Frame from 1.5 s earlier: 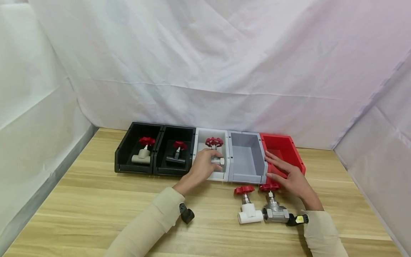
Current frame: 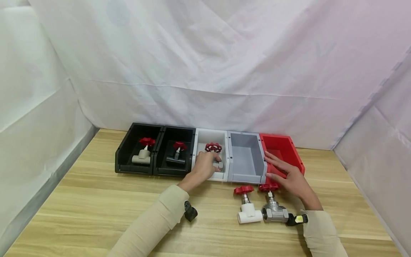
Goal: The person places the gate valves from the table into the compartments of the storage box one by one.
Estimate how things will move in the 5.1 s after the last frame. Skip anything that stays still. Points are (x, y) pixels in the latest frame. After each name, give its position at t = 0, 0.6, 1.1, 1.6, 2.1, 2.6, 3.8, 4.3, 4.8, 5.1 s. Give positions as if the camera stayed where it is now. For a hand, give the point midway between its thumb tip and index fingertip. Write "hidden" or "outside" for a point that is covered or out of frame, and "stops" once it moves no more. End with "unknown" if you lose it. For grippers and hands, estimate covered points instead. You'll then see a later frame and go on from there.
left hand: (221, 166) (221, 166) (220, 166) (216, 160) (207, 157) (199, 161) stops
right hand: (268, 168) (268, 168) (268, 168) (268, 168) (267, 168) (267, 167) (266, 178) (253, 204) (246, 213) (244, 217)

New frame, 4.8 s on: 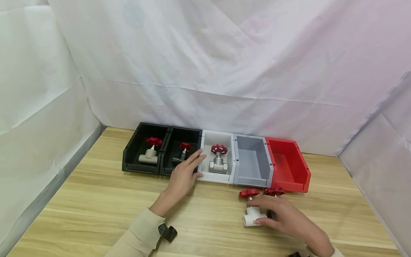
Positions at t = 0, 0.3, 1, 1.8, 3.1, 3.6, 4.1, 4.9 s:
white plastic gate valve with red handwheel: (252, 208) (252, 208) (250, 209) (247, 206) (251, 196) (250, 183) (252, 172) (252, 159)
right hand: (252, 216) (250, 220) (246, 223) (242, 224) (245, 211) (243, 197) (244, 185) (244, 171)

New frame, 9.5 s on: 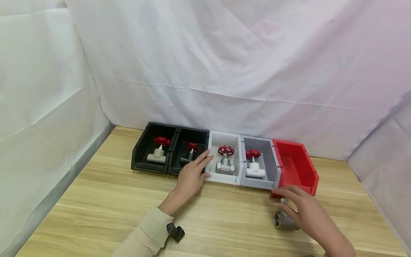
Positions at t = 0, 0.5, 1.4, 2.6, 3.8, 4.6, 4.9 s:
right hand: (276, 203) (280, 214) (277, 224) (277, 226) (277, 222) (276, 227) (278, 224)

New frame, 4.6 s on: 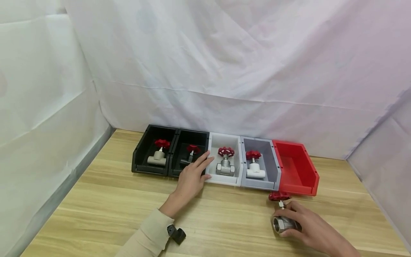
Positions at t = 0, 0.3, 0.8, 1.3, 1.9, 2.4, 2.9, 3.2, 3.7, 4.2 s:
steel gate valve with red handwheel: (283, 212) (284, 211) (292, 200) (299, 185) (300, 173) (297, 167) (292, 164) (290, 165) (288, 166) (287, 167)
right hand: (277, 227) (279, 225) (285, 214) (294, 198) (294, 186) (292, 179) (288, 175) (287, 174) (285, 177) (284, 177)

